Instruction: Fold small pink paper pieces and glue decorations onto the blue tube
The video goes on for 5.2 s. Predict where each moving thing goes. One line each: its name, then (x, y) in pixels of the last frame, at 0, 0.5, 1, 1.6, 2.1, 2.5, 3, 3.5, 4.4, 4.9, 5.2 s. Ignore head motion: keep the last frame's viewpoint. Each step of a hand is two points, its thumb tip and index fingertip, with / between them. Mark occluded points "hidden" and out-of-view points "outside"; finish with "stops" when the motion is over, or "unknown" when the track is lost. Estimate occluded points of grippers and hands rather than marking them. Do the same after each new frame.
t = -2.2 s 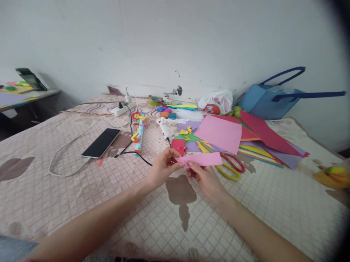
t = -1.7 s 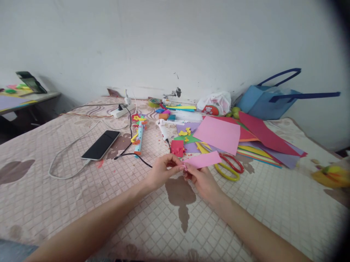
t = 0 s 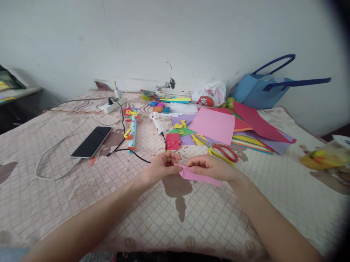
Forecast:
left hand: (184, 170)/(181, 161) (186, 176)/(184, 164) (186, 169)/(183, 169) (186, 169)/(181, 172) (184, 164)/(181, 169) (185, 166)/(183, 169) (185, 167)/(181, 171) (185, 168)/(183, 171) (182, 162)/(182, 169) (184, 168)/(180, 172) (184, 167)/(179, 172)
right hand: (191, 171)/(185, 175) (186, 173)/(185, 175) (186, 168)/(189, 172) (183, 171)/(187, 173) (185, 169)/(190, 172) (186, 170)/(190, 172) (184, 168)/(187, 173) (185, 170)/(189, 172) (185, 170)/(189, 172) (185, 162)/(187, 171) (182, 170)/(186, 172)

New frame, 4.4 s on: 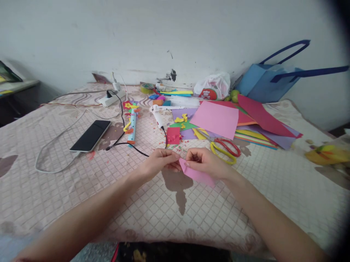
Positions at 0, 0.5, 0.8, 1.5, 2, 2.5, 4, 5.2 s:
pink paper strip: (196, 175) (198, 174) (196, 175) (195, 171) (194, 173) (194, 170) (193, 170) (189, 166)
left hand: (182, 156)/(183, 163) (184, 162)/(180, 167) (184, 161)/(180, 166) (184, 160)/(180, 165) (186, 160)/(181, 164) (184, 157)/(182, 163) (183, 158)/(180, 162) (187, 162)/(182, 167)
right hand: (185, 164)/(190, 166) (186, 156)/(187, 165) (183, 164)/(186, 166) (184, 156)/(187, 165) (185, 161)/(187, 165) (186, 161)/(190, 165) (185, 157)/(188, 164) (185, 157)/(188, 162)

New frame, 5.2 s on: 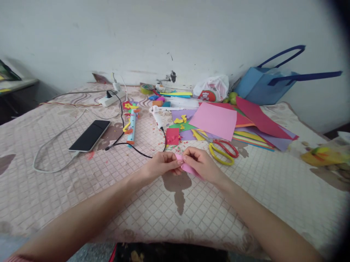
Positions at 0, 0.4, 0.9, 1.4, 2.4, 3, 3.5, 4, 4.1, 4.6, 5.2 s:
pink paper strip: (188, 167) (190, 167) (188, 169) (188, 169) (189, 167) (197, 172) (200, 171) stops
left hand: (186, 163)/(181, 168) (189, 166)/(183, 171) (183, 158)/(179, 165) (181, 152)/(177, 164) (181, 155)/(178, 164) (178, 175)/(181, 177) (188, 189)/(186, 188) unknown
right hand: (184, 157)/(187, 163) (186, 156)/(189, 161) (183, 157)/(186, 162) (182, 158)/(186, 163) (181, 158)/(186, 164) (188, 165)/(194, 170) unknown

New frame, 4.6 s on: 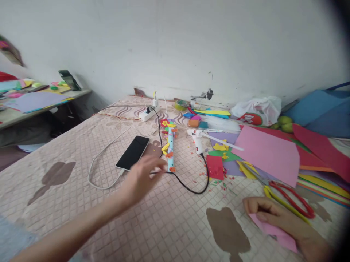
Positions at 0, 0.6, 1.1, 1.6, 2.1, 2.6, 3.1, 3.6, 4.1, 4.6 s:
pink paper strip: (273, 231) (271, 230) (271, 229) (275, 230) (271, 223) (269, 223) (264, 223) (262, 225) (266, 229) (265, 230)
left hand: (164, 172)/(168, 170) (150, 154)/(148, 156) (154, 154)/(157, 152) (154, 145)/(154, 147) (222, 166)/(222, 170) (226, 166)/(224, 167) (255, 206)/(243, 215) (257, 215)/(246, 220) (260, 221)/(246, 220) (251, 210)/(240, 211)
right hand: (255, 214)/(261, 221) (257, 213)/(262, 222) (257, 210)/(263, 221) (257, 212)/(263, 222) (254, 208)/(257, 214) (253, 206)/(254, 212) (258, 204)/(258, 216) (252, 209)/(253, 214) (250, 208)/(255, 215) (250, 214)/(254, 220)

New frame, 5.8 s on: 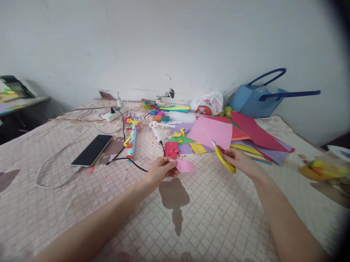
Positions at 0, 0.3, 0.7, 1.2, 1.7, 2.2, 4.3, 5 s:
pink paper strip: (185, 167) (194, 159) (185, 153) (183, 149) (195, 158) (178, 145) (183, 152) (182, 152)
red and yellow scissors: (215, 157) (216, 150) (208, 158) (210, 162) (220, 156) (202, 173) (205, 189) (205, 189)
left hand: (179, 162)/(176, 166) (185, 155)/(181, 159) (179, 151)/(177, 155) (173, 150)/(174, 153) (184, 161)/(181, 164) (171, 148)/(170, 150) (178, 154)/(174, 157) (177, 154)/(174, 157)

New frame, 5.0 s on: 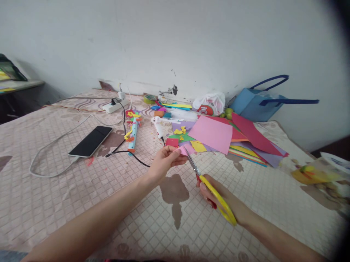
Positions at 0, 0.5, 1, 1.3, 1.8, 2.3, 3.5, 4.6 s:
pink paper strip: (186, 148) (186, 149) hidden hidden hidden hidden (179, 170) (191, 149)
red and yellow scissors: (207, 186) (207, 185) (206, 185) (206, 185) (206, 184) (205, 185) (212, 198) (212, 198)
small folded pink paper piece: hidden hidden (182, 151) (182, 151) (183, 152) (183, 153) (170, 143) (174, 145)
left hand: (182, 151)/(178, 153) (181, 150)/(178, 153) (181, 150)/(178, 153) (181, 150)/(178, 153) (182, 151)/(178, 154) (183, 152)/(180, 155) (171, 142)/(168, 145) (173, 145)/(170, 148)
right hand: (197, 186)/(200, 191) (198, 185)/(202, 191) (194, 187)/(202, 191) (195, 185)/(202, 192) (196, 181)/(203, 191) (197, 179)/(201, 191) (187, 160)/(187, 160) (220, 207)/(213, 191)

